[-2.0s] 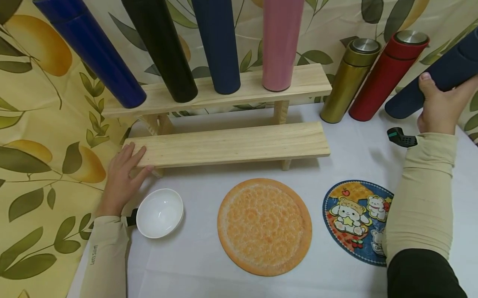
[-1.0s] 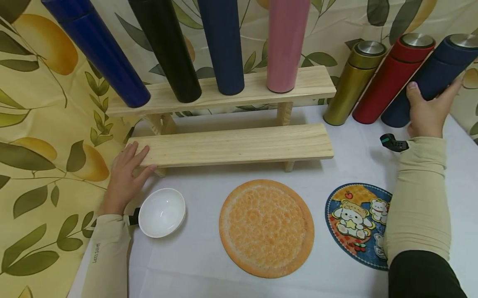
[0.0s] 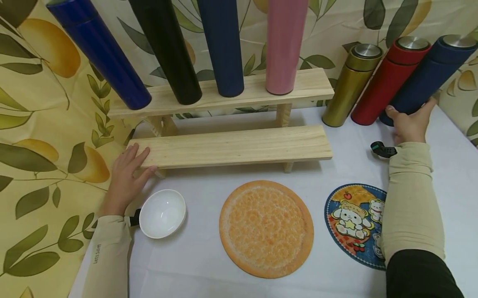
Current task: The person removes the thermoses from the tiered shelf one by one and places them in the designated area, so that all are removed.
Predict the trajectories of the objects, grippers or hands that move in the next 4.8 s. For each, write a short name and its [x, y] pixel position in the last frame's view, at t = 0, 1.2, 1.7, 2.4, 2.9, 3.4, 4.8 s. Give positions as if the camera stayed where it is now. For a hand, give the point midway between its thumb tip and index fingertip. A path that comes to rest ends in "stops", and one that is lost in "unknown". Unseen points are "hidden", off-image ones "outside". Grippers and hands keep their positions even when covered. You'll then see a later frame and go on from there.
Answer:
pink thermos: [285, 42] [285, 42] [285, 42] [285, 42] [285, 42] [285, 42] [288, 32]

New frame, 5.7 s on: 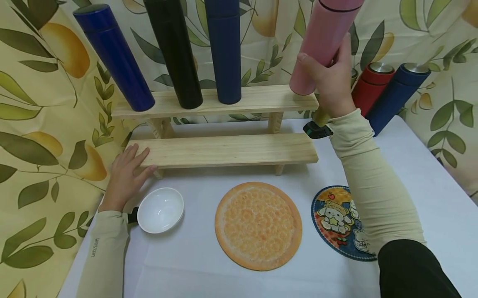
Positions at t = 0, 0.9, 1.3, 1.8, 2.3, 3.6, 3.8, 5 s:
pink thermos: [323, 41] [359, 44] [365, 53] [359, 74] [350, 96] [341, 115] [341, 117] [342, 121]
right hand: [321, 44] [353, 49] [355, 61] [352, 80] [346, 99] [338, 117] [338, 117] [340, 121]

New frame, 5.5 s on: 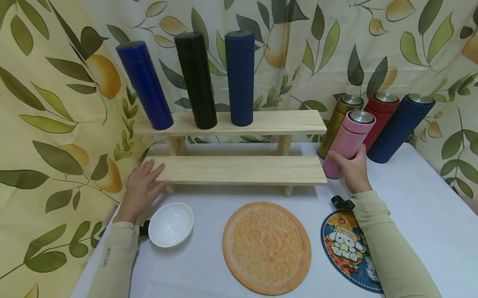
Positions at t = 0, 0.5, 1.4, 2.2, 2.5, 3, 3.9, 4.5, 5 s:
pink thermos: [348, 143] [348, 144] [344, 154] stops
right hand: [347, 144] [348, 143] [401, 115] [345, 86] [311, 87] [276, 92] [252, 82] [244, 78] [245, 79]

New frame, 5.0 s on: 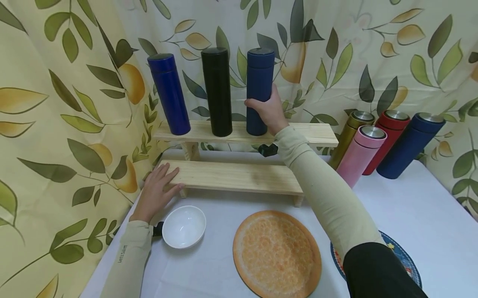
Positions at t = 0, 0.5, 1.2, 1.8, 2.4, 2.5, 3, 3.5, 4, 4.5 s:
navy thermos with dark top: [258, 92] [259, 92] [308, 70] [364, 61] [399, 59] [408, 57] [440, 60] [443, 80] [434, 103] [424, 125]
right hand: [262, 91] [264, 90] [310, 68] [363, 57] [396, 56] [403, 56] [430, 62] [434, 79] [429, 100] [420, 120]

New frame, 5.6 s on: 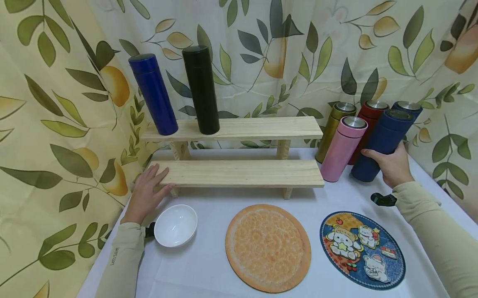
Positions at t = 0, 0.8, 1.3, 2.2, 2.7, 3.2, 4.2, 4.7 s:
right hand: [381, 137] [378, 140] [379, 141] [404, 122] [411, 104] [400, 93] [326, 93] [294, 97]

